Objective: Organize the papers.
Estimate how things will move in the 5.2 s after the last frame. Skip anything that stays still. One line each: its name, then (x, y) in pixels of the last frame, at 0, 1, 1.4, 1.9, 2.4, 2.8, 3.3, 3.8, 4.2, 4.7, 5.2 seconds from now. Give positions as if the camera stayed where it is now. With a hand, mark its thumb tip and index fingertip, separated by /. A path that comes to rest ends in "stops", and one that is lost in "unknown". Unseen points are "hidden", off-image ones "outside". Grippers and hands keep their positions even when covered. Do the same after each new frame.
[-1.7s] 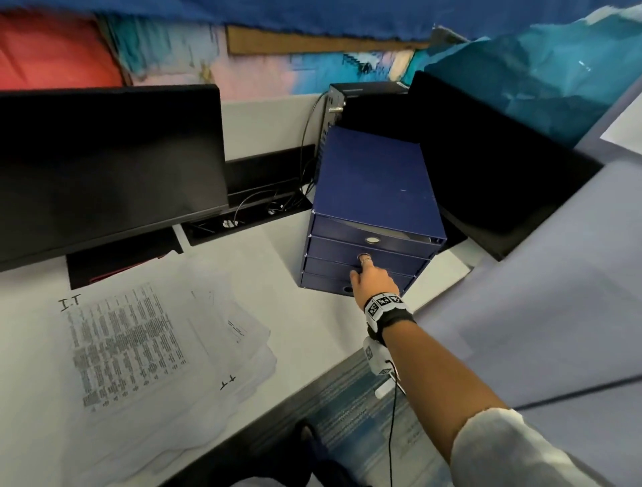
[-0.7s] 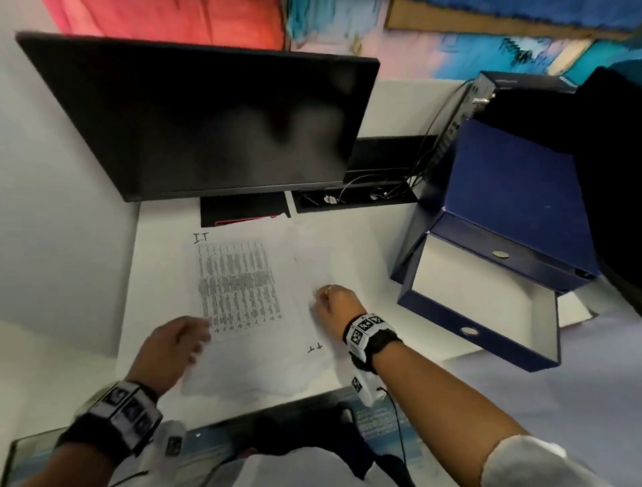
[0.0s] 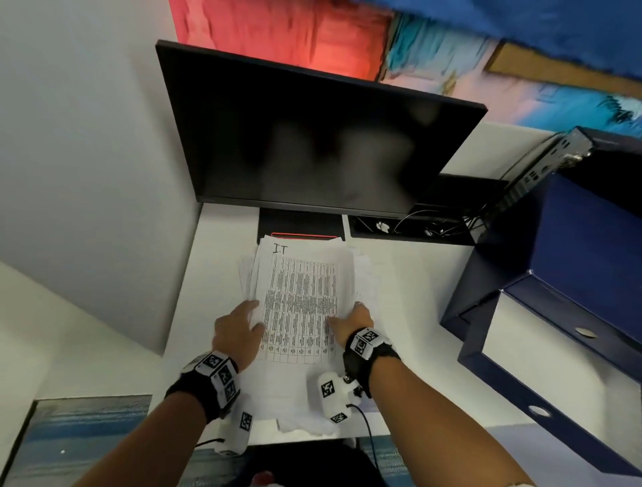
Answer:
stack of printed papers: (299, 321) (288, 326) (236, 316) (277, 331) (311, 283) (282, 335) (235, 316) (246, 318) (317, 283) (282, 331) (245, 307)
left hand: (257, 324)/(254, 301) (243, 319)/(235, 313) (195, 316)/(188, 314) (222, 333)/(210, 331) (237, 320)/(225, 322) (237, 321)/(222, 329) (195, 315)/(171, 306) (195, 316)/(181, 310) (238, 327)/(222, 328) (243, 326)/(225, 315) (209, 316)/(198, 300)
right hand: (330, 315)/(346, 311) (340, 323)/(361, 314) (315, 326)/(370, 303) (352, 311)/(360, 299) (375, 234)/(381, 222) (328, 325)/(323, 295) (317, 317)/(358, 294) (349, 311)/(360, 305) (397, 225)/(406, 219) (325, 316)/(330, 301) (327, 322)/(358, 296)

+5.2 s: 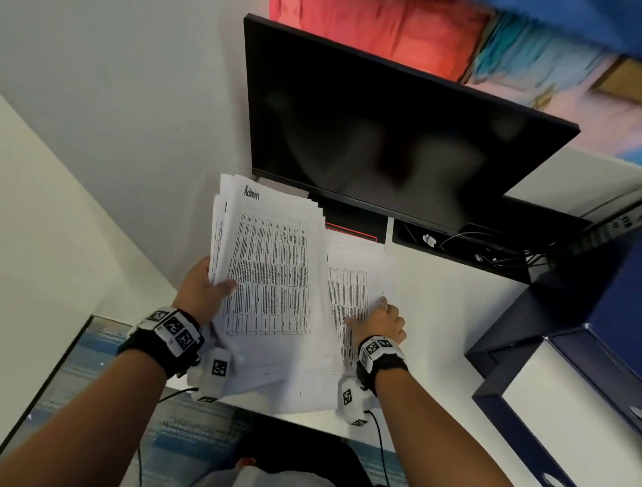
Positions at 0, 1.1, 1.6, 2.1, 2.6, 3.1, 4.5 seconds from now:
stack of printed papers: (271, 281) (319, 305) (307, 266) (321, 246) (295, 235) (252, 234) (320, 294)
left hand: (236, 279)/(231, 262) (257, 274)/(258, 291) (263, 285)/(262, 259) (286, 260)/(276, 241) (256, 247)/(247, 258) (222, 245)/(210, 257) (251, 295)/(252, 303)
right hand: (345, 319)/(384, 302) (365, 293)/(383, 277) (343, 278)/(369, 254) (353, 254)/(369, 236) (366, 325)/(386, 315) (339, 329)/(380, 314) (378, 276)/(387, 279)

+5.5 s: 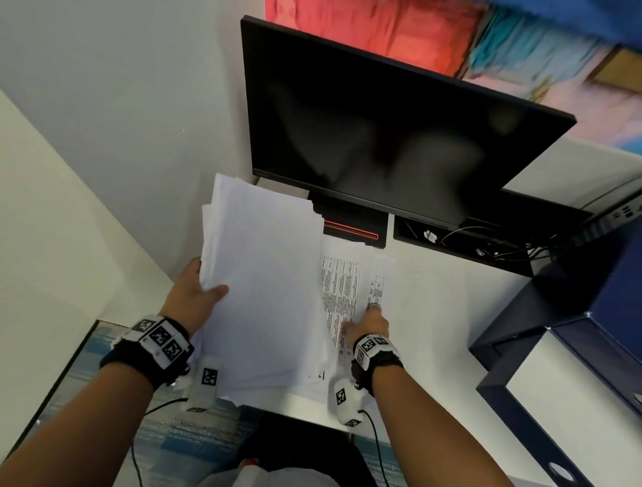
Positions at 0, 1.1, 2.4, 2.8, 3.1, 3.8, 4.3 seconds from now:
stack of printed papers: (266, 289) (298, 311) (307, 233) (253, 234) (241, 235) (240, 236) (293, 312)
left hand: (227, 285)/(217, 265) (259, 300)/(246, 290) (261, 242)/(254, 257) (223, 248)/(208, 269) (210, 249)/(200, 266) (209, 245)/(202, 243) (261, 311)/(243, 324)
right hand: (345, 324)/(367, 314) (337, 321)/(344, 304) (352, 300)/(395, 287) (338, 319)/(384, 297) (325, 319)/(374, 307) (327, 316)/(349, 295) (415, 243)/(426, 254)

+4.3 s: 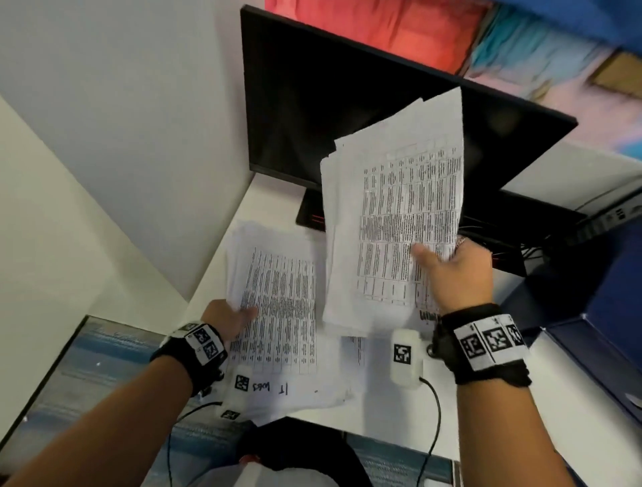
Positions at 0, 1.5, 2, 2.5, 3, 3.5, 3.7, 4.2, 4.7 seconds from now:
stack of printed papers: (291, 311) (338, 276) (317, 311) (325, 294) (335, 249) (347, 248) (347, 248) stops
left hand: (257, 309)/(238, 323) (261, 300)/(247, 286) (287, 290)/(264, 283) (288, 281)/(282, 268) (289, 239)/(265, 214) (292, 182)/(297, 181) (279, 179)/(288, 187) (290, 181)/(296, 181) (311, 174)/(297, 158)
right hand: (415, 243)/(427, 255) (391, 268)/(397, 263) (354, 310)/(370, 288) (346, 294)/(384, 272) (383, 255)/(397, 237) (411, 225)/(416, 212) (421, 217)/(420, 219) (435, 215)/(425, 212) (390, 246)/(455, 202)

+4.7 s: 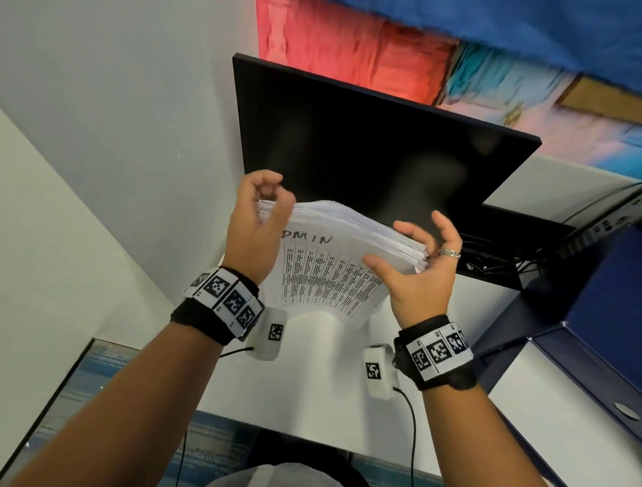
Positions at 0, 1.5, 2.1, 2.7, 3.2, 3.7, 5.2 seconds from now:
left hand: (291, 195)/(279, 181) (287, 210)/(292, 210) (273, 205)/(290, 200) (295, 245)/(290, 234) (287, 241)/(269, 226) (315, 241)/(289, 213) (283, 198)/(290, 202)
right hand: (368, 259)/(426, 217) (404, 243)/(403, 243) (346, 263)/(375, 228) (382, 244)/(416, 217) (369, 270)/(389, 251) (389, 249)/(412, 222) (415, 255)/(413, 236)

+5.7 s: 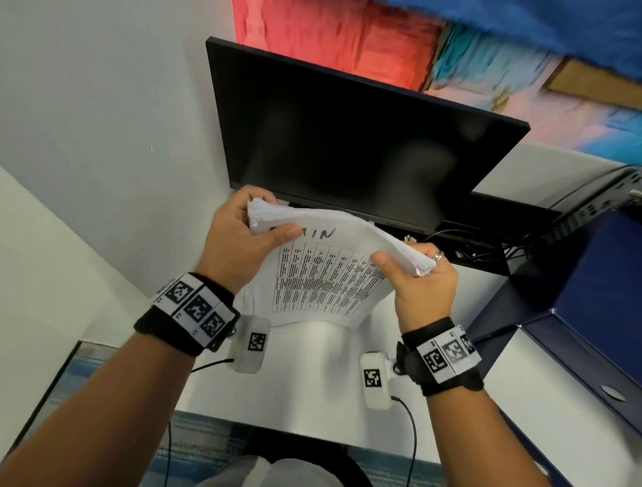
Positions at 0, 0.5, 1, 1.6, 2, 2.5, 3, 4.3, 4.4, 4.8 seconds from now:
stack of printed papers: (323, 266) (320, 257) (301, 216) (295, 314) (312, 273) (321, 262) (327, 266) (333, 265) (336, 254) (328, 265)
left hand: (297, 228)/(277, 214) (298, 235)/(291, 168) (225, 222)/(228, 214) (248, 340)/(237, 343) (275, 253)/(253, 219) (286, 251)/(279, 230) (297, 227)/(289, 208) (303, 222)/(295, 211) (297, 218)/(286, 207) (304, 247)/(286, 216)
right hand: (375, 258)/(394, 254) (343, 225)/(345, 224) (361, 263)/(403, 267) (343, 319)/(349, 326) (366, 276)/(365, 263) (371, 272)/(386, 256) (399, 238)/(399, 237) (380, 255)/(396, 239) (389, 249)/(404, 232) (394, 241)/(396, 237)

